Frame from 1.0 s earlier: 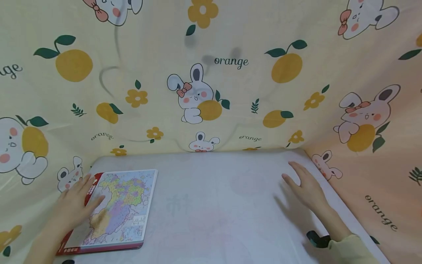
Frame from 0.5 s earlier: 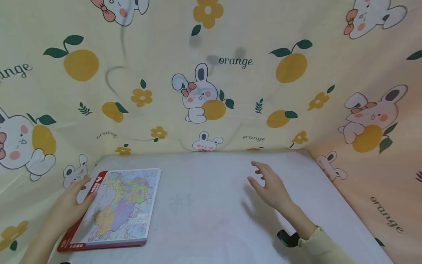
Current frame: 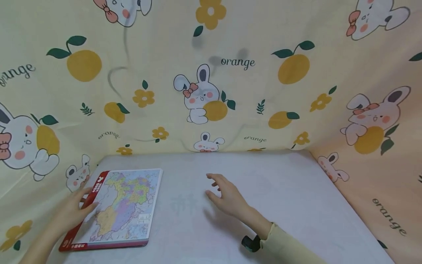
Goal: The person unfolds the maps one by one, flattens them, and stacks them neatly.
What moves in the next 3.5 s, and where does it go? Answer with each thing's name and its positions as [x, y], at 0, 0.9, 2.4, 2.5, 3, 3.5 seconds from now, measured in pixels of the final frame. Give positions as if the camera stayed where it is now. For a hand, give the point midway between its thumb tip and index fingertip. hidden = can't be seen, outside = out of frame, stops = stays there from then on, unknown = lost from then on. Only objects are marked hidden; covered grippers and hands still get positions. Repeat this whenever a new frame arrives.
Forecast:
red-edged folding China map: [117, 207] [117, 207] [113, 203] [113, 202] [117, 195] [135, 181]
left hand: [100, 195] [100, 209] [80, 195] [80, 194] [80, 184] [95, 171]
right hand: [210, 183] [165, 201] [162, 196] [163, 196] [170, 191] [191, 177]

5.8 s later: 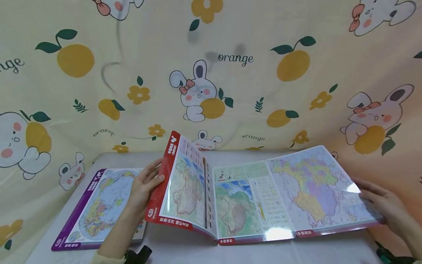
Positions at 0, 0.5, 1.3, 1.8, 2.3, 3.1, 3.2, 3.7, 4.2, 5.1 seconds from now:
red-edged folding China map: [249, 201] [253, 200] [251, 201] [251, 201] [252, 202] [245, 185] [245, 182] [245, 179] stops
left hand: [167, 166] [161, 177] [162, 204] [169, 204] [193, 226] [194, 207] [193, 204] [194, 197] [181, 193] [111, 198]

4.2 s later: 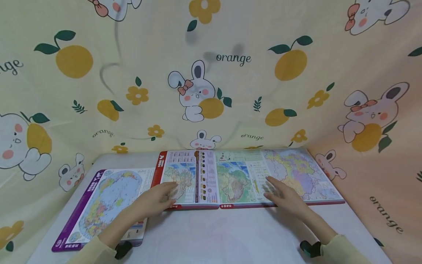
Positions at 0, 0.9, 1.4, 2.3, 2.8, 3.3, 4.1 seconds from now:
purple-edged folding world map: [109, 206] [109, 206] [109, 206] [107, 205] [104, 203] [102, 200] [99, 196]
left hand: [181, 193] [111, 198] [88, 214] [80, 210] [66, 206] [60, 196] [50, 188]
right hand: [268, 185] [181, 210] [151, 225] [142, 225] [154, 217] [152, 221] [153, 223]

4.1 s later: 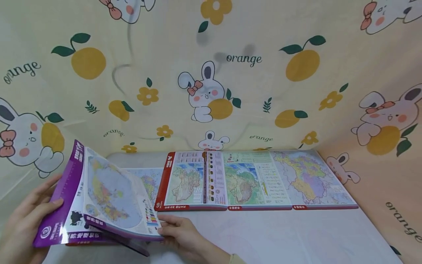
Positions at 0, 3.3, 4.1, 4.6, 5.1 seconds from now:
purple-edged folding world map: [111, 195] [253, 177] stops
left hand: [64, 186] [165, 166] [171, 183] [174, 190] [175, 191]
right hand: [162, 223] [371, 171] [359, 188] [343, 195] [334, 199]

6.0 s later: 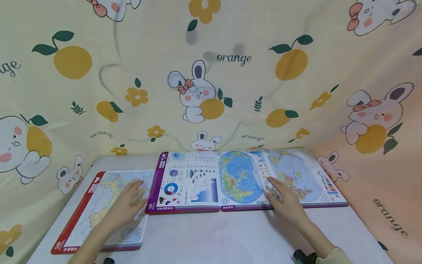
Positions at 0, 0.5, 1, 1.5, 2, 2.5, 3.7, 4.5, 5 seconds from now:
red-edged folding China map: [109, 209] [109, 209] [109, 209] [112, 207] [108, 206] [106, 203] [102, 196] [132, 184] [171, 175]
left hand: [149, 190] [114, 200] [97, 213] [95, 212] [75, 205] [69, 193] [58, 177] [78, 164] [105, 151]
right hand: [270, 185] [199, 204] [148, 230] [142, 228] [153, 221] [157, 220] [153, 224] [192, 200] [228, 193]

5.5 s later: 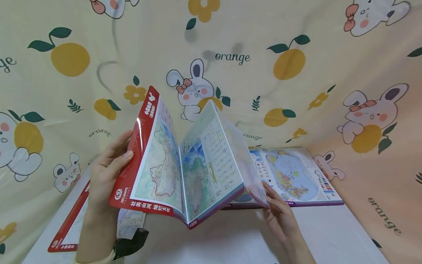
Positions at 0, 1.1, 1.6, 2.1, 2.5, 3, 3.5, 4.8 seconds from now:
red-edged folding China map: [207, 166] [238, 162] [242, 167] [245, 173] [245, 174] [244, 177] stops
left hand: [133, 139] [167, 145] [165, 152] [161, 158] [161, 168] [162, 181] [170, 189] [139, 191]
right hand: [268, 189] [340, 172] [351, 169] unknown

